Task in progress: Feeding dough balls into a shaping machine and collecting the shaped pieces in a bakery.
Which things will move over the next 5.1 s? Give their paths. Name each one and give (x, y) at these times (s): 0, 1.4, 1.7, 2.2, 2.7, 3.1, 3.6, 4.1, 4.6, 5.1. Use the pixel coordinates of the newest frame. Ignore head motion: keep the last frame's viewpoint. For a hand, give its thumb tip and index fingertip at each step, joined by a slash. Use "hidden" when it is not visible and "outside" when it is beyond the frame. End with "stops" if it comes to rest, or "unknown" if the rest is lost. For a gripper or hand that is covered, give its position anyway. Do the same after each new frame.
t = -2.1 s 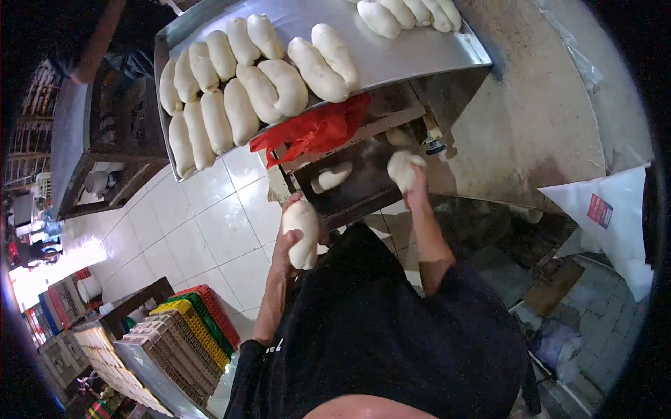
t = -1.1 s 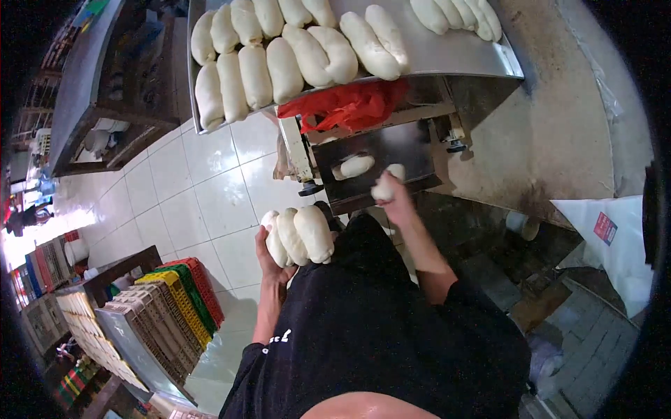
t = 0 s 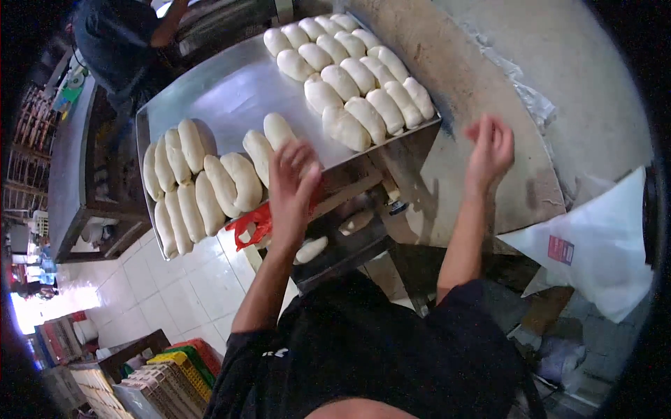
bunch of shaped dough rolls: hidden (276, 309) (262, 308) (282, 306) (325, 277) (285, 321) (305, 321) (329, 318) (325, 294) (293, 202)
left hand: (315, 169)/(306, 157) (251, 310)/(270, 301) (232, 317)/(249, 300) (254, 305)/(271, 294) (277, 281)/(300, 274) (239, 318)/(254, 306) (250, 309)/(266, 299) (267, 304)/(283, 298) (261, 289)/(276, 280) (191, 221)/(222, 202)
right hand: (477, 120)/(480, 117) (337, 246)/(342, 241) (311, 237)/(313, 233) (374, 208)/(373, 208) (337, 269)/(334, 253) (324, 269)/(310, 257) (338, 239)/(334, 242) (336, 237)/(336, 239) (337, 257)/(332, 260) (324, 150)/(304, 151)

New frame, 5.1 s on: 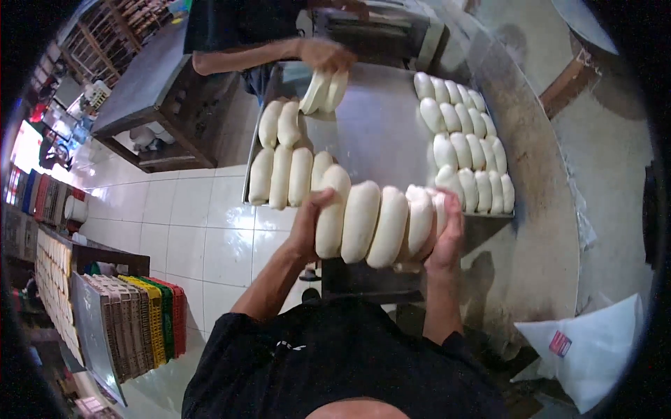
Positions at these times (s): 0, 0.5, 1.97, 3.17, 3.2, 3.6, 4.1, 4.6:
bunch of shaped dough rolls: (380, 222) (305, 79) stops
bunch of shaped dough rolls: hidden hidden (318, 285) (274, 308) (275, 306) (307, 279) (333, 288) (280, 311)
left hand: (328, 186)/(350, 188) (185, 97)/(189, 90) (312, 275)/(318, 270) (241, 303)/(265, 292) (241, 302)/(265, 290) (276, 274)/(298, 267) (306, 274)/(328, 272) (253, 297)/(278, 289)
right hand: (454, 197)/(436, 189) (456, 95)/(460, 92) (422, 256)/(415, 252) (423, 259)/(418, 260) (424, 259)/(418, 261) (425, 261)/(419, 260) (375, 270)/(365, 257) (318, 307)/(308, 293)

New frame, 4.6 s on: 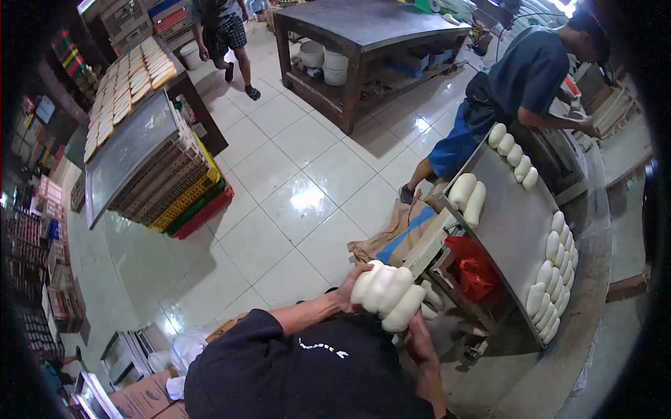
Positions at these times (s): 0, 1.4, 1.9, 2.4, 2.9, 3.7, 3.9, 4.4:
bunch of shaped dough rolls: (388, 294) (417, 319) (381, 315) (359, 296) (431, 302) (512, 175) (507, 173) (507, 173)
left hand: (374, 265)/(399, 276) (399, 277)/(424, 290) (366, 277)/(385, 287) (340, 259)/(366, 268) (401, 268)/(413, 277) (456, 114)/(434, 107) (395, 179)/(392, 180) (463, 301)/(457, 284)
right hand: (425, 313)/(411, 297) (458, 348)/(453, 345) (440, 322)/(433, 317) (426, 337)/(423, 328) (468, 325)/(462, 306) (526, 198)/(527, 200) (542, 207)/(542, 206) (465, 290)/(467, 276)

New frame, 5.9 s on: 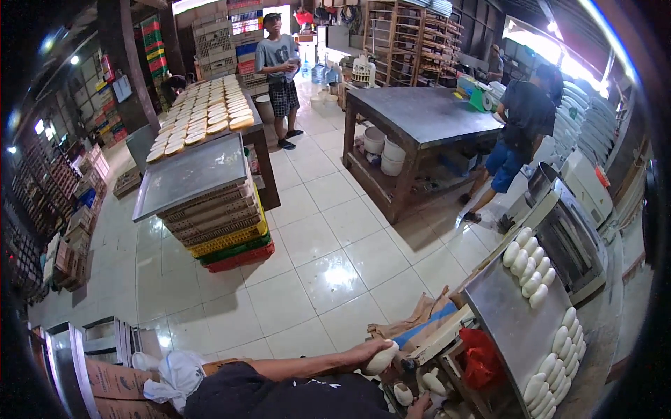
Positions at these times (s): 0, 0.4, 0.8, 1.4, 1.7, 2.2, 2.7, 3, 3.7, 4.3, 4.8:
bunch of shaped dough rolls: (382, 358) (385, 365) (381, 364) (400, 370) (396, 384) (383, 390) (383, 340) (372, 346) (392, 380) (392, 379) (428, 399)
left hand: (390, 340)/(393, 354) (396, 347)/(400, 363) (392, 349)/(394, 359) (410, 352)/(419, 366) (408, 362)/(411, 379) (399, 372)/(398, 381) (385, 321)/(405, 334) (378, 328)/(394, 343) (410, 349)/(419, 369) (412, 351)/(417, 367) (450, 354)/(451, 375)
right hand: (430, 390)/(427, 397) (434, 387)/(433, 395) (433, 388)/(441, 392) (445, 388)/(451, 380) (426, 366)/(420, 366) (427, 404)/(421, 392) (427, 399)/(428, 403) (421, 391)/(426, 401) (457, 413)/outside outside outside/(462, 413)

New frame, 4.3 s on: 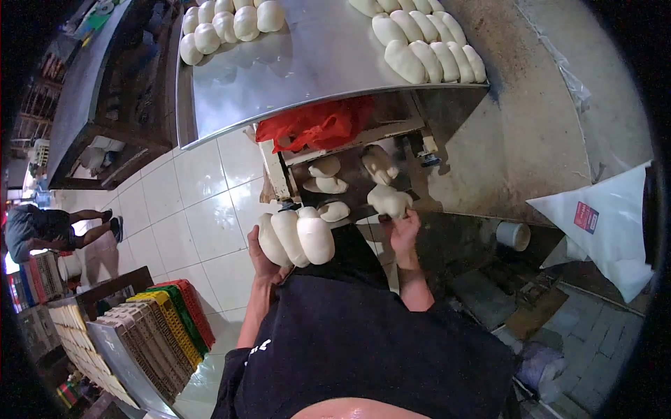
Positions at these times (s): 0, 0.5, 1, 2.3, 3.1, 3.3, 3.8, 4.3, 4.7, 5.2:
bunch of shaped dough rolls: (297, 238) (337, 207) (237, 59) stops
bunch of shaped dough rolls: hidden hidden hidden (382, 182) (320, 229) (295, 229) (281, 231) (274, 240) (288, 233) (261, 274)
left hand: (253, 226)/(283, 215) (261, 192)/(304, 183) (145, 75)/(153, 85) (291, 247)/(290, 244) (318, 232)/(313, 221) (283, 223)/(290, 214) (262, 220)/(282, 212) (251, 235)/(266, 224) (243, 243)/(262, 230) (225, 278)/(240, 263)
right hand: (411, 206)/(402, 198) (405, 191)/(377, 176) (295, 4)/outside (382, 179)/(388, 173) (321, 219)/(307, 215) (379, 154)/(381, 148) (326, 174)/(338, 164) (314, 193)/(316, 179) (300, 208)/(297, 196) (325, 214)/(321, 203)

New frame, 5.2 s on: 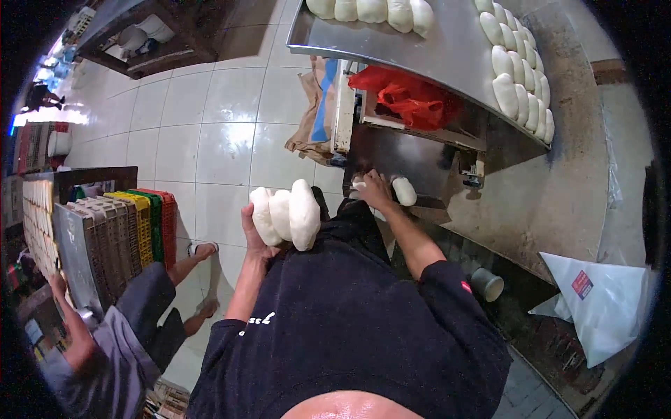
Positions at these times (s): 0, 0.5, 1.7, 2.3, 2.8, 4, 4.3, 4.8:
bunch of shaped dough rolls: (285, 215) (340, 183) (393, 72) (369, 38) (374, 37) (350, 27) stops
large metal baking tray: (435, 44) (435, 44) (435, 44) (440, 36) (448, 20) (437, 25) (434, 25) (425, 27)
left hand: (249, 203)/(274, 193) (309, 162)/(338, 160) (308, 18)/(350, 27) (376, 70)/(374, 30) (383, 51)/(379, 29) outside outside outside
right hand: (361, 184)/(362, 172) (393, 168)/(366, 170) (481, 86)/(451, 67) (460, 97)/(466, 97) (453, 86)/(468, 89) (410, 75)/(428, 84) (397, 62)/(411, 67) (380, 56)/(393, 59)

